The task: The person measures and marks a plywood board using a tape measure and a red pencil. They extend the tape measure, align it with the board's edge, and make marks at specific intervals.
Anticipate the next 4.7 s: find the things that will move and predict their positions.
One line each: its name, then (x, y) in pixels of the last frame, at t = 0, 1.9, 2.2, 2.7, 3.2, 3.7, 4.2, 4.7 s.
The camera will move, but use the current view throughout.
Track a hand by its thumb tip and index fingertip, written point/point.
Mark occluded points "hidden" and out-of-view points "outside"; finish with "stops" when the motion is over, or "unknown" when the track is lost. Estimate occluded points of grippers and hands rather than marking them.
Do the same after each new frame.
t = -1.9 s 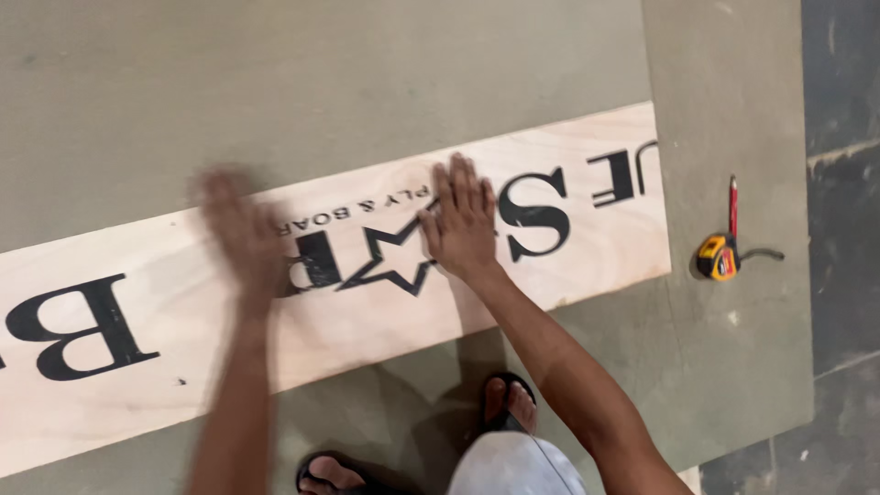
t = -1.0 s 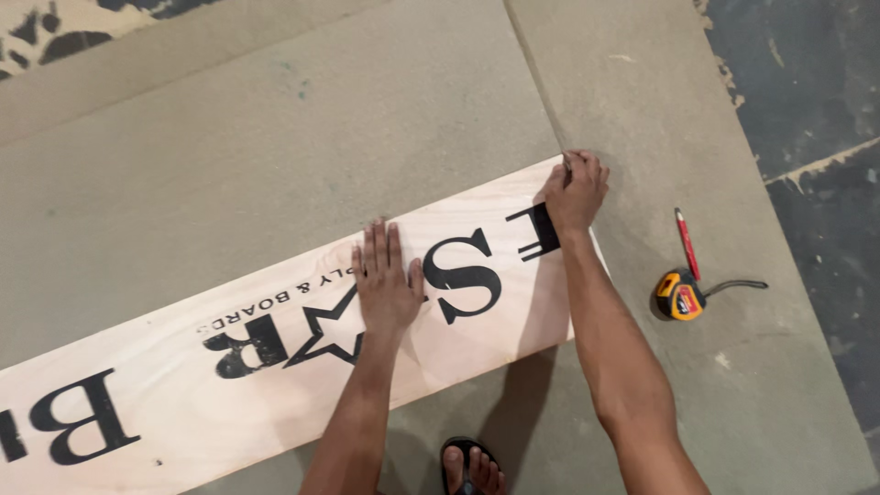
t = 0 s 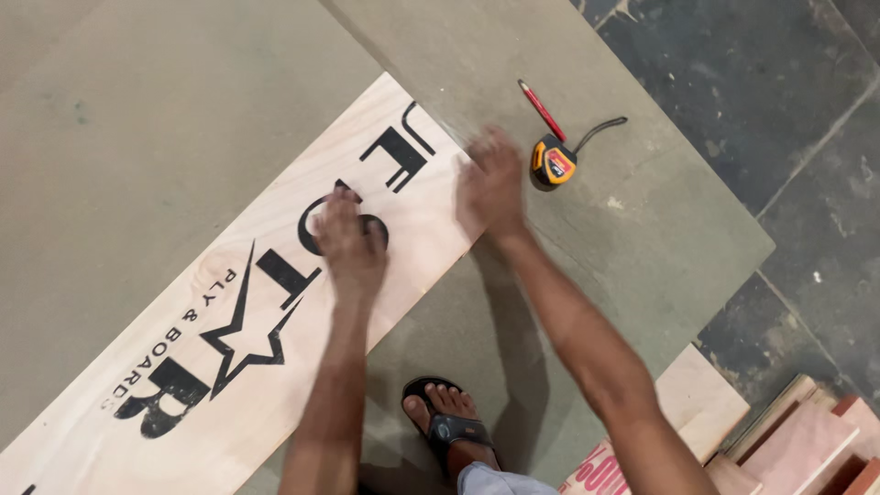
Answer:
yellow and black tape measure: (553, 162) (546, 203) (545, 226) (409, 297) (429, 288) (366, 341) (358, 365) (375, 340)
red pencil: (542, 111) (548, 189) (543, 207) (431, 252) (489, 199) (508, 176) stops
left hand: (373, 225)/(350, 194) (309, 170)/(301, 156) (416, 297)/(420, 273) (411, 289)/(412, 281) (443, 278)/(413, 267) (373, 339)/(360, 320) (413, 290)/(397, 282) (388, 317)/(378, 312)
right hand: (469, 167)/(471, 148) (550, 221)/(548, 171) (555, 252)/(547, 190) (425, 273)/(417, 256) (480, 210)/(472, 206) (500, 184)/(492, 181) (501, 188)/(499, 176) (499, 184)/(491, 181)

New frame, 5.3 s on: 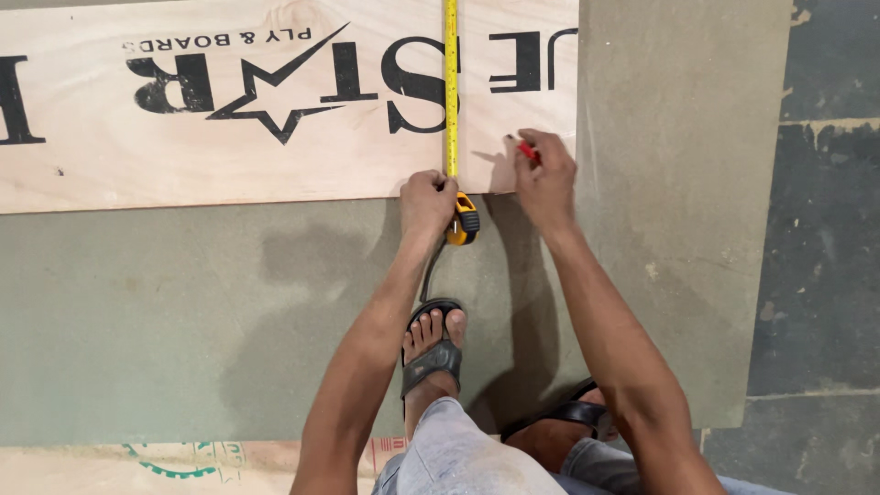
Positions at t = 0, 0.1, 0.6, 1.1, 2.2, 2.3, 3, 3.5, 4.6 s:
yellow and black tape measure: (462, 220) (468, 224) (475, 247) (479, 231) (370, 178) (371, 180) (316, 185) (319, 199) (337, 194)
red pencil: (527, 150) (510, 150) (514, 154) (528, 151) (600, 159) (599, 165) (591, 167) (594, 170) (616, 134)
left hand: (454, 179)/(449, 185) (458, 181)/(453, 187) (465, 206)/(458, 217) (462, 192)/(460, 198) (396, 182)/(395, 180) (396, 184)/(395, 182) (342, 184)/(339, 172) (466, 180)/(463, 167) (452, 180)/(461, 165)
right hand: (525, 152)/(526, 135) (511, 153)/(509, 135) (509, 152)/(509, 137) (517, 150)/(516, 138) (587, 169)/(592, 157) (589, 167)/(590, 158) (578, 170)/(580, 161) (579, 173)/(581, 162) (608, 146)/(599, 129)

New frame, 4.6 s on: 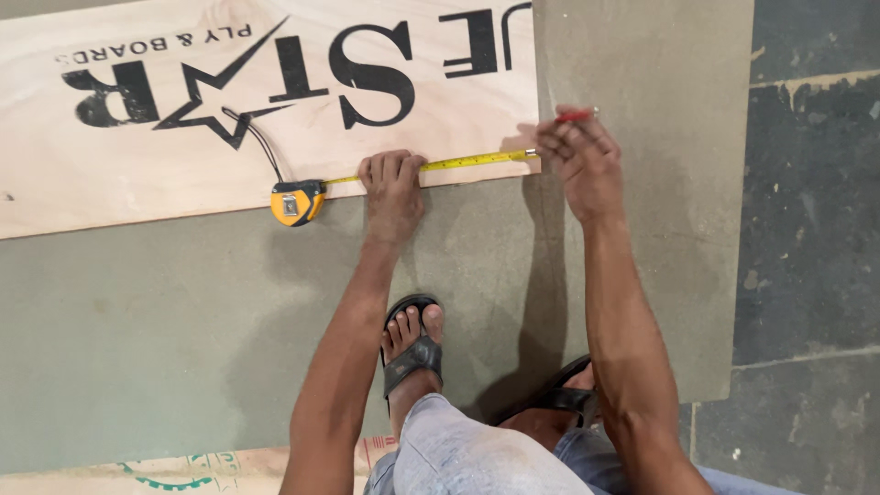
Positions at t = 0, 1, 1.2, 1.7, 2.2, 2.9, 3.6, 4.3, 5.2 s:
red pencil: (575, 115) (531, 176) (528, 172) (533, 173) (530, 173) (532, 173) (533, 173) (535, 172) (523, 175)
right hand: (567, 129)/(558, 112) (506, 172)/(507, 166) (507, 174)/(503, 165) (510, 172)/(505, 166) (509, 172)/(503, 165) (510, 173)/(504, 168) (512, 172)/(503, 168) (510, 173)/(504, 167) (500, 174)/(494, 167)

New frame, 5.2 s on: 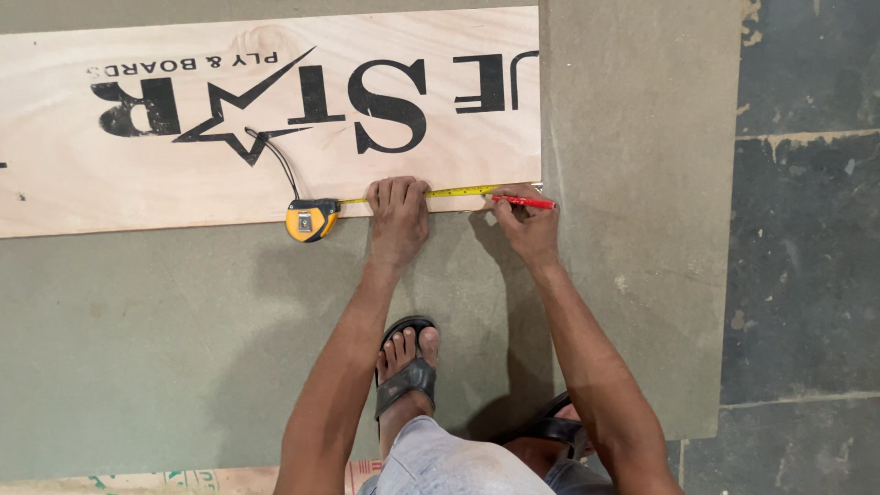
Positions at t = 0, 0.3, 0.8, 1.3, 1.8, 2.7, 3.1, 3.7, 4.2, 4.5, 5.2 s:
yellow and black tape measure: (311, 220) (312, 220) (312, 219) (311, 219) (311, 221) (304, 227) (225, 22) outside outside outside outside
red pencil: (524, 202) (524, 201) (523, 201) (524, 200) (530, 202) outside outside outside outside outside outside
left hand: (424, 199)/(425, 185) (425, 199)/(427, 185) (424, 198)/(426, 186) (423, 199)/(426, 185) (424, 198)/(426, 185) (280, 195)/(283, 192) outside outside outside outside outside
right hand: (501, 200)/(496, 193) (503, 198)/(497, 193) (502, 198)/(496, 192) (502, 199)/(496, 194) (509, 199)/(502, 197) outside outside outside outside outside outside

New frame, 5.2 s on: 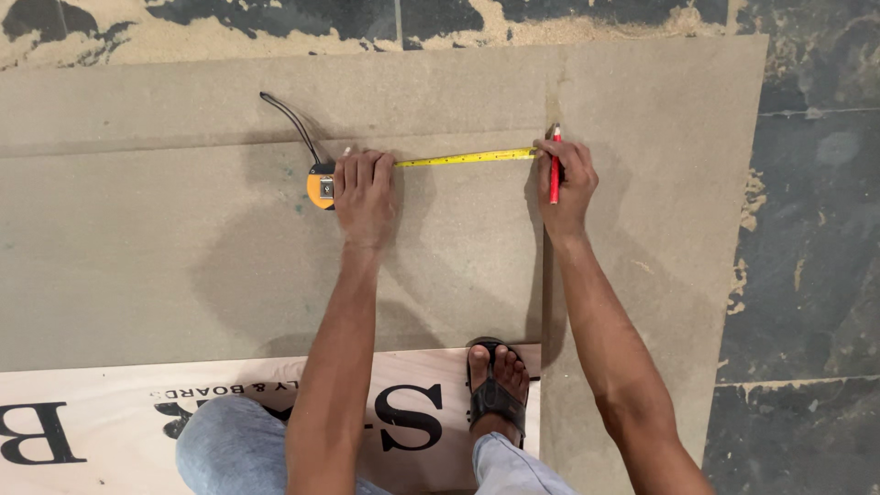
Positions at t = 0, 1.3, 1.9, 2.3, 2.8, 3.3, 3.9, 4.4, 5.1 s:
red pencil: (555, 166) (525, 195) (535, 176) (534, 175) (535, 175) (537, 175) (535, 178) (541, 175) (524, 175)
left hand: (385, 169)/(388, 155) (378, 188)/(377, 161) stops
right hand: (547, 155)/(542, 143) (518, 183)/(514, 170) (513, 174)/(507, 164) (514, 175)/(508, 164) (513, 176)/(508, 165) (513, 175)/(507, 168) (514, 176)/(507, 171) (516, 172)/(509, 164) (502, 174)/(494, 166)

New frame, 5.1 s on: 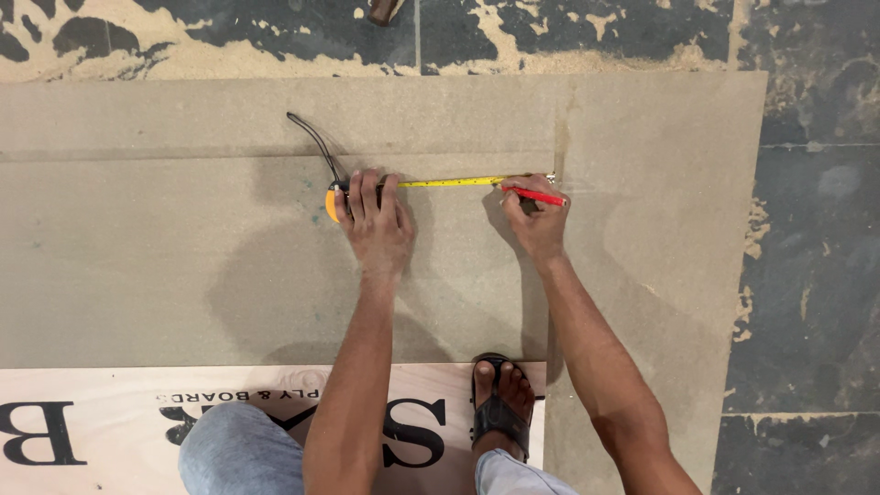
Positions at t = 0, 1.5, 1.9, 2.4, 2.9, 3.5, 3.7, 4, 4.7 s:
yellow and black tape measure: (344, 201) (343, 201) (343, 201) (347, 192) (384, 350) outside outside outside outside
red pencil: (533, 194) (535, 197) (554, 212) (552, 231) (693, 438) outside outside outside outside
left hand: (394, 200)/(393, 176) (395, 203)/(394, 176) (394, 203)/(393, 175) (381, 199)/(374, 174) (399, 353)/(384, 325) outside outside outside outside
right hand: (512, 192)/(506, 184) (514, 194)/(506, 188) (531, 211)/(522, 206) (533, 234)/(526, 228) (663, 419)/(657, 413) outside outside outside outside

